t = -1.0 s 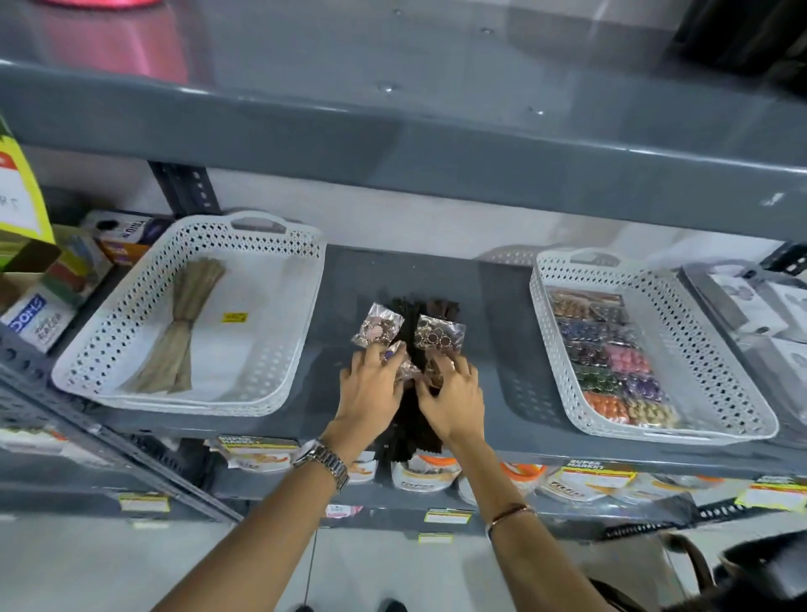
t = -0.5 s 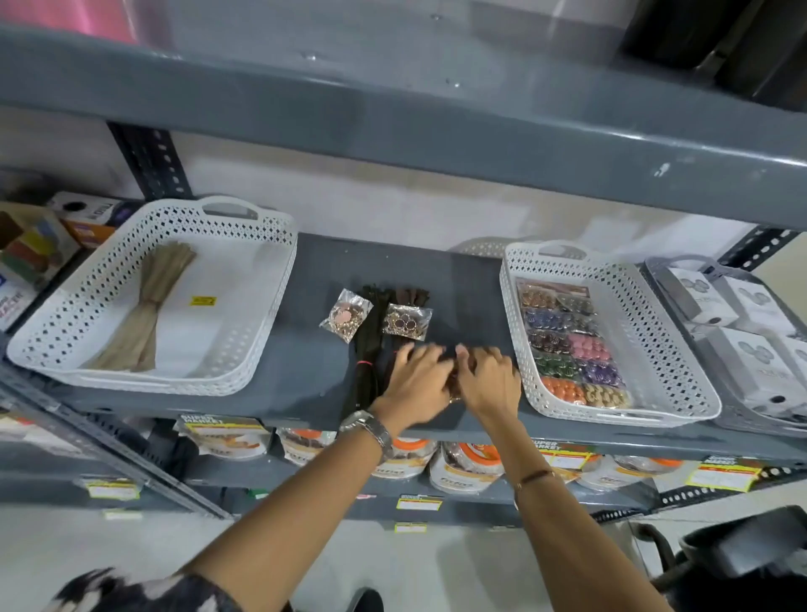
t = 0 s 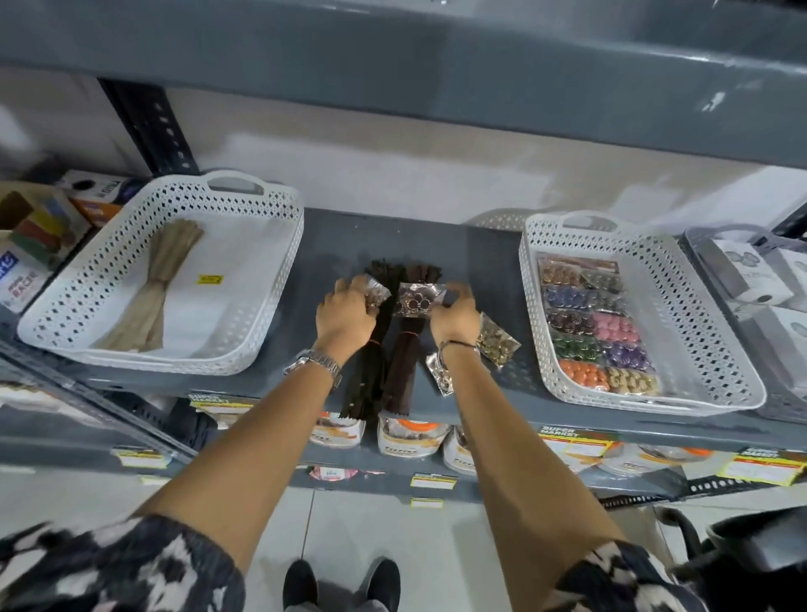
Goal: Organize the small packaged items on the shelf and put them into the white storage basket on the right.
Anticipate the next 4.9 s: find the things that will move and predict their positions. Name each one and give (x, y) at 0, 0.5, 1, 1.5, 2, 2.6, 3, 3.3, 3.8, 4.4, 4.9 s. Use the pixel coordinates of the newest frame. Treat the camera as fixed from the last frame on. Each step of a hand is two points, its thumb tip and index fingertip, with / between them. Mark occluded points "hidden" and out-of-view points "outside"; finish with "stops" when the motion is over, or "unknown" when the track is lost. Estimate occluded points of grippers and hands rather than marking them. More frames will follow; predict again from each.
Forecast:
clear packet of rose-gold buttons: (373, 293) (469, 351) (468, 344) (467, 335) (585, 332) (591, 373) stops
clear packet of dark round buttons: (419, 299) (485, 334) (484, 335) (483, 336) (482, 337) (482, 337) (480, 298) (631, 329) (624, 373) (641, 381) (641, 381)
clear packet of small gold buttons: (496, 341) (496, 341) (496, 341) (496, 341) (496, 341) (496, 341) (496, 341) (496, 341) (496, 341) (485, 322) (608, 320)
left hand: (371, 307)/(361, 280) (444, 352)/(473, 322) (397, 336)/(400, 306) (446, 347)/(445, 336) (557, 337)/(571, 323) (463, 307)/(460, 290) (461, 285)/(459, 285) (602, 339)/(606, 338) (568, 323)/(589, 304) (462, 318)/(465, 310) (570, 320)/(579, 293)
right hand: (446, 302)/(452, 289) (507, 324)/(502, 314) (450, 337)/(459, 320) (484, 358)/(486, 334) (608, 331)/(605, 323) (528, 317)/(527, 306) (510, 298)/(515, 288) (648, 330)/(653, 333) (606, 318)/(623, 307) (484, 336)/(504, 319) (616, 331)/(606, 317)

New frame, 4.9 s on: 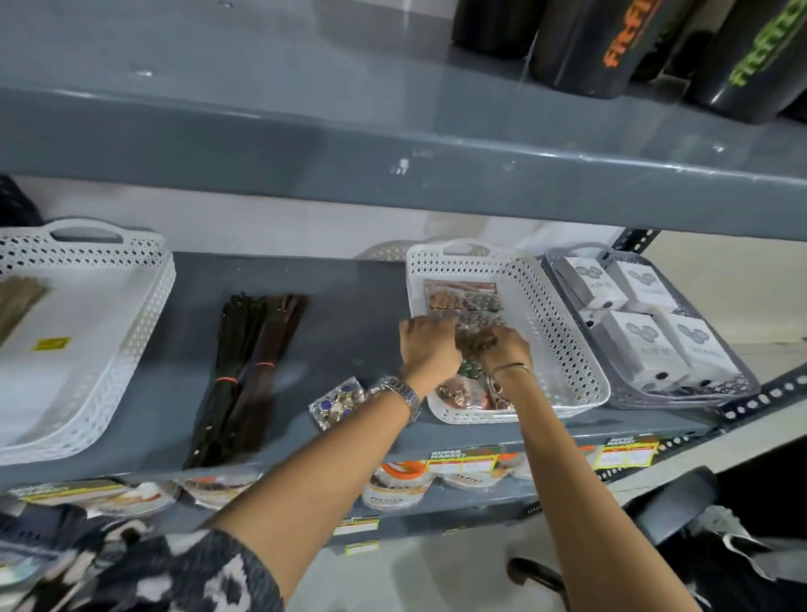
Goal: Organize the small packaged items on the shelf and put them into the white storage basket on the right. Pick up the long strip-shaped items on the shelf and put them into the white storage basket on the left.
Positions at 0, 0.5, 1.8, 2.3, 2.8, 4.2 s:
clear packet of blue and silver buttons: (338, 404) (338, 404) (365, 345) (501, 357) (481, 363) hidden
clear packet of small gold buttons: (474, 341) (464, 362) stops
bundle of dark green zippers: (226, 377) (226, 377) (226, 377) (226, 377) (226, 377) outside
bundle of dark brown zippers: (264, 370) (264, 370) (264, 370) (264, 370) (264, 370) (28, 366)
left hand: (445, 345)/(453, 317) (446, 381)/(439, 377) (364, 346)/(350, 342) (471, 367)/(493, 335) (455, 358)/(468, 319) (33, 339)/(53, 315)
right hand: (488, 349)/(481, 337) (481, 367)/(468, 353) (386, 322)/(377, 314) (523, 363)/(518, 356) (494, 342)/(500, 328) (49, 348)/(61, 340)

